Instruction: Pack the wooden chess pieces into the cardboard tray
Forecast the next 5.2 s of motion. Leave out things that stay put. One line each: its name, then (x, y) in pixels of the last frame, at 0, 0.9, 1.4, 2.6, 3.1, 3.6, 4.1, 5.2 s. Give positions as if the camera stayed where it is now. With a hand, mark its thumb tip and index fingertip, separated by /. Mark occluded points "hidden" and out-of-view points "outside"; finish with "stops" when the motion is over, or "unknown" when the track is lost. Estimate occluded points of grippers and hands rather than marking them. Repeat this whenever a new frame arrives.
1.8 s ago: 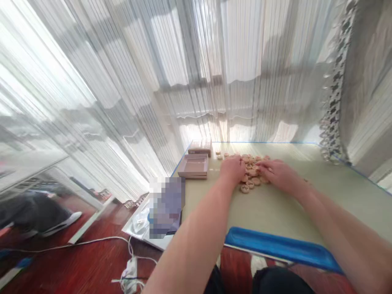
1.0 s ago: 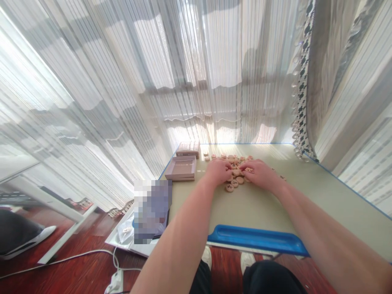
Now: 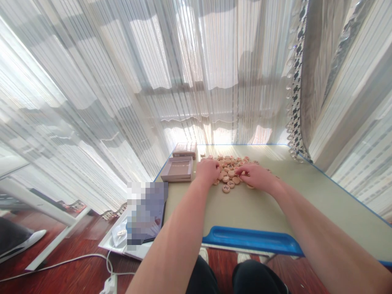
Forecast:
left hand: (217, 168)/(219, 169) (214, 169)/(216, 169) (220, 169)/(216, 168) (219, 166)/(219, 167) (221, 168)/(222, 166) (218, 167)/(217, 168) (225, 167)/(224, 169) (224, 168)/(227, 165)
right hand: (242, 177)/(236, 177) (234, 180)/(229, 181) (232, 181)/(226, 184) (238, 168)/(237, 162) (236, 170)/(233, 164) (231, 174)/(228, 172) (229, 170)/(226, 165) (236, 168)/(232, 165)

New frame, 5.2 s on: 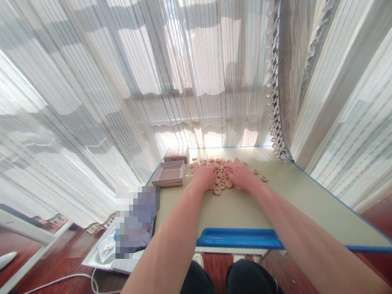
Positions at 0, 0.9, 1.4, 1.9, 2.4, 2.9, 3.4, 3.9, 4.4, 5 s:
shallow cardboard tray: (168, 172) (168, 172) (168, 172) (168, 172) (173, 180) (191, 179) (233, 211) stops
left hand: (215, 170)/(218, 168) (208, 166)/(207, 164) (204, 160)/(207, 156) (153, 177)/(153, 174) (161, 186)/(159, 181) (175, 188)/(175, 183) (216, 212)/(213, 214) (209, 209)/(209, 220) (133, 204)/(150, 206) (90, 200)/(115, 198)
right hand: (227, 170)/(223, 168) (226, 171)/(221, 170) (223, 171)/(218, 169) (183, 181)/(188, 172) (178, 188)/(181, 179) (205, 188)/(205, 176) (250, 214)/(249, 204) (249, 213)/(245, 207) (173, 234)/(173, 213) (123, 257)/(148, 209)

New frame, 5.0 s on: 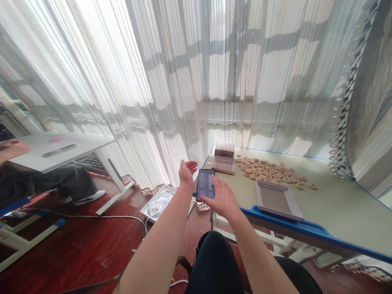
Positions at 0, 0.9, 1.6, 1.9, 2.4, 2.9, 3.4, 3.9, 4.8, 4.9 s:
left hand: (183, 161)/(194, 163) (184, 163)/(193, 167) (273, 164)/(276, 166) (276, 161)/(276, 161) (271, 168)/(271, 169) (266, 167)/(271, 166) (255, 163)/(257, 163) (271, 160)/(271, 160) (252, 160)/(253, 161) (252, 159)/(251, 159)
right hand: (202, 196)/(213, 176) (210, 192)/(214, 176) (308, 185)/(299, 182) (291, 168)/(284, 168) (283, 171)/(279, 173) (281, 173)/(278, 169) (283, 173)/(278, 172) (282, 170)/(277, 167) (297, 169)/(296, 166) (299, 170)/(299, 167)

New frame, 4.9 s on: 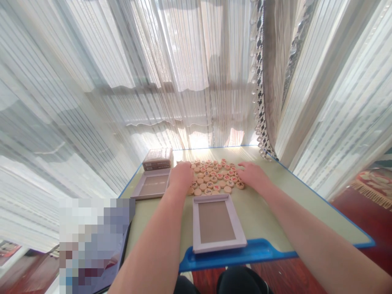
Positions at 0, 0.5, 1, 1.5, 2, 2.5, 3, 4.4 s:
left hand: (190, 171)/(191, 170) (193, 171)/(194, 173) (191, 171)/(194, 172) (188, 162)/(189, 162) (164, 153)/(176, 153) (196, 156)/(196, 164) (198, 160)/(196, 169) (215, 185)/(213, 184)
right hand: (239, 170)/(239, 166) (244, 171)/(239, 169) (242, 166)/(237, 164) (229, 172)/(226, 170) (227, 171)/(223, 170) (228, 162)/(224, 157) (224, 167)/(225, 156) (227, 166)/(223, 164)

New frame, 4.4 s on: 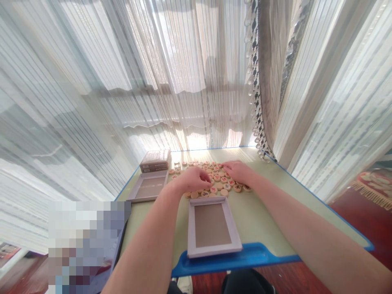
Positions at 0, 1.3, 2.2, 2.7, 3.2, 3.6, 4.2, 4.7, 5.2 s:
round wooden chess piece with red character: hidden (220, 167) (215, 198) (222, 204) (226, 210) (227, 212) (221, 208) (210, 196) (208, 196)
left hand: (212, 187)/(210, 186) (205, 177)/(208, 178) (196, 185)/(203, 182) (202, 201)/(205, 180) (206, 195)/(206, 178) (206, 193)/(213, 185) (204, 183)/(208, 184) (202, 184)/(201, 191) (206, 190)/(204, 192)
right hand: (224, 168)/(221, 166) (220, 169)/(218, 166) (218, 198)/(214, 197) (226, 211)/(215, 206) (231, 220)/(221, 211) (232, 220)/(224, 212) (225, 213)/(216, 207) (211, 199)/(211, 198) (209, 198)/(208, 197)

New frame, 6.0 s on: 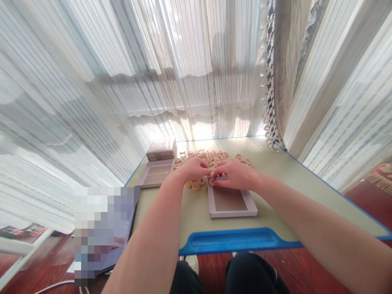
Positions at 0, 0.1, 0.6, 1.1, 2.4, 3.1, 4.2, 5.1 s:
right hand: (214, 182)/(215, 182) (214, 180)/(215, 180) (214, 168)/(209, 167) (216, 164)/(217, 172) (212, 170)/(219, 179) (216, 168)/(215, 167) (228, 183)/(224, 183) (225, 200)/(223, 198)

